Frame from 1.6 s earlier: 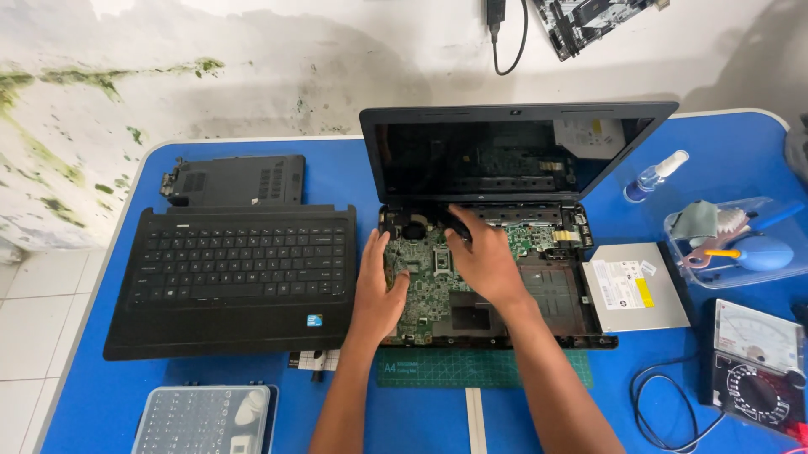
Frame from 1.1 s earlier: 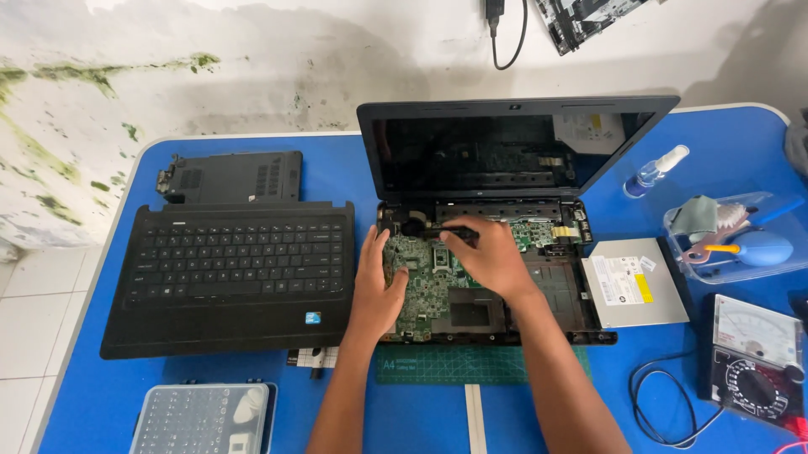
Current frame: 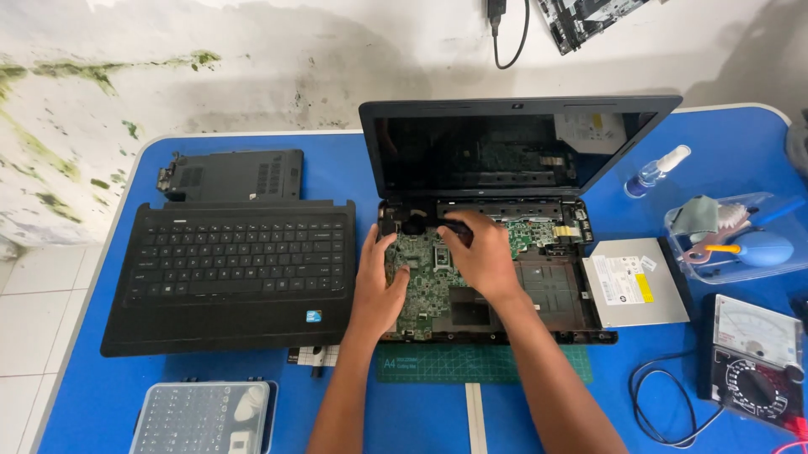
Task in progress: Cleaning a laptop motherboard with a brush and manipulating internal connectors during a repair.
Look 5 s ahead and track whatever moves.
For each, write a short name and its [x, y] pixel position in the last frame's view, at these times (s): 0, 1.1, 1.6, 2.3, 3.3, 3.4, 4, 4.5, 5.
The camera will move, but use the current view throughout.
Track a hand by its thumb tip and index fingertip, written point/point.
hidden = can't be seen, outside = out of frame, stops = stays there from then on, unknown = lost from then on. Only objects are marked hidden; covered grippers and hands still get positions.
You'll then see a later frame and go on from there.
small black cleaning brush: [446, 226] [449, 225] [456, 217] [463, 214] [458, 232] [461, 221] [456, 222] [455, 226] [452, 230]
right hand: [444, 234]/[446, 222] [455, 231]/[449, 218] [455, 224]/[457, 209] [464, 215]/[466, 210] [469, 221]/[464, 229] [473, 218]/[466, 223] [464, 215]/[459, 215] [463, 223]/[460, 228] [450, 235]/[445, 227]

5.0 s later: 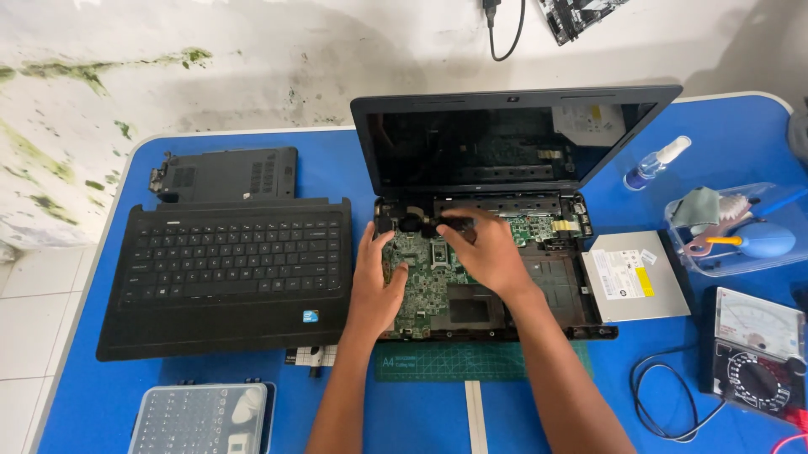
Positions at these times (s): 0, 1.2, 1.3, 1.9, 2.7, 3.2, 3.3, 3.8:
small black cleaning brush: [448, 227] [460, 240] [462, 233] [465, 227] [464, 231] stops
right hand: [446, 232]/[442, 224] [457, 243]/[454, 248] [457, 235]/[457, 238] [460, 229]/[461, 234] [459, 232]/[455, 233] [460, 234]/[461, 236] [457, 240]/[462, 240] [457, 242]/[458, 242]

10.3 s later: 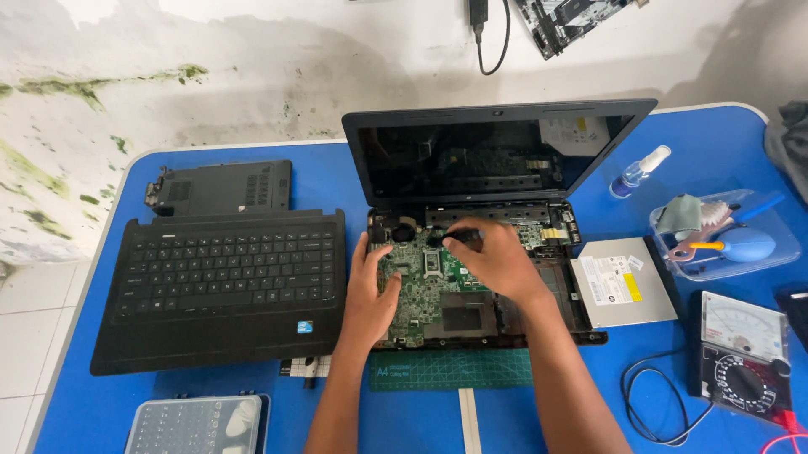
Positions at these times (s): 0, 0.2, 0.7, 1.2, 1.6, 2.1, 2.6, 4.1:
small black cleaning brush: [454, 236] [455, 238] [457, 237] [457, 236] [454, 245] [455, 244] [460, 243] [476, 262]
right hand: [453, 244]/[447, 241] [449, 245]/[447, 240] [452, 246]/[448, 242] [453, 248]/[451, 241] [450, 250]/[446, 246] [450, 250]/[448, 247] [455, 247]/[453, 244] [462, 268]/[463, 268]

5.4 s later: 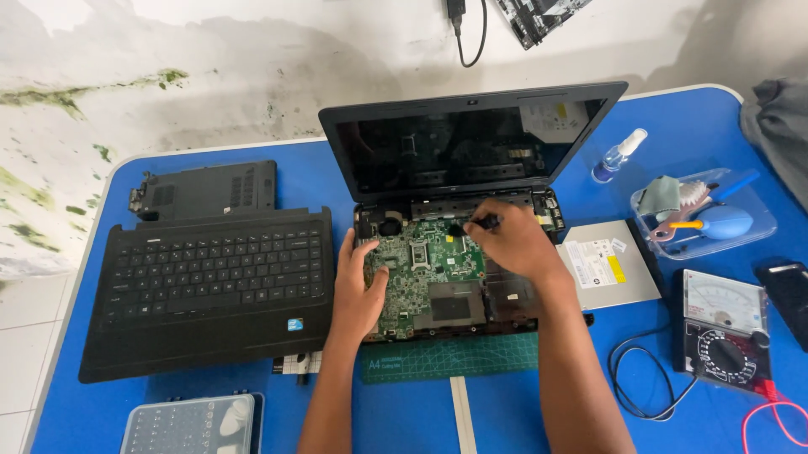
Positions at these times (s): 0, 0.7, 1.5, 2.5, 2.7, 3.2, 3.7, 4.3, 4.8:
small black cleaning brush: [475, 224] [492, 231] [492, 232] [495, 234] [494, 225] [497, 229] [496, 233] [493, 228] [494, 225]
right hand: [471, 231]/[471, 230] [489, 231]/[485, 231] [482, 239]/[481, 236] [488, 236]/[487, 240] [484, 229]/[486, 231] [489, 233]/[491, 235] [486, 242]/[486, 243] [482, 233]/[486, 233] [483, 228]/[486, 224]

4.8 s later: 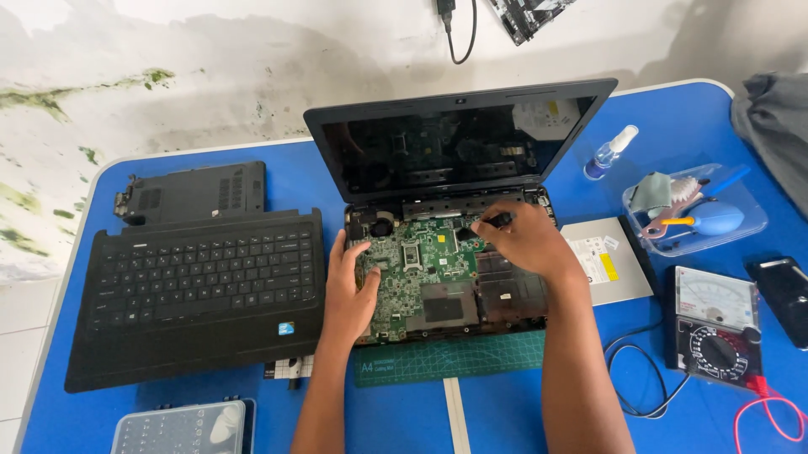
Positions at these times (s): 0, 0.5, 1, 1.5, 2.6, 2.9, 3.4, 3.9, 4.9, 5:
small black cleaning brush: [485, 226] [485, 225] [485, 229] [489, 230] [497, 239] [499, 229] [490, 247] [494, 229] [511, 222] [507, 225]
right hand: [473, 229]/[477, 225] [474, 225]/[477, 224] [474, 226]/[477, 229] [478, 236]/[481, 235] [482, 243]/[484, 243] [489, 230]/[492, 232] [480, 250]/[483, 255] [489, 230]/[488, 232] [502, 228]/[507, 227] [497, 228]/[500, 233]

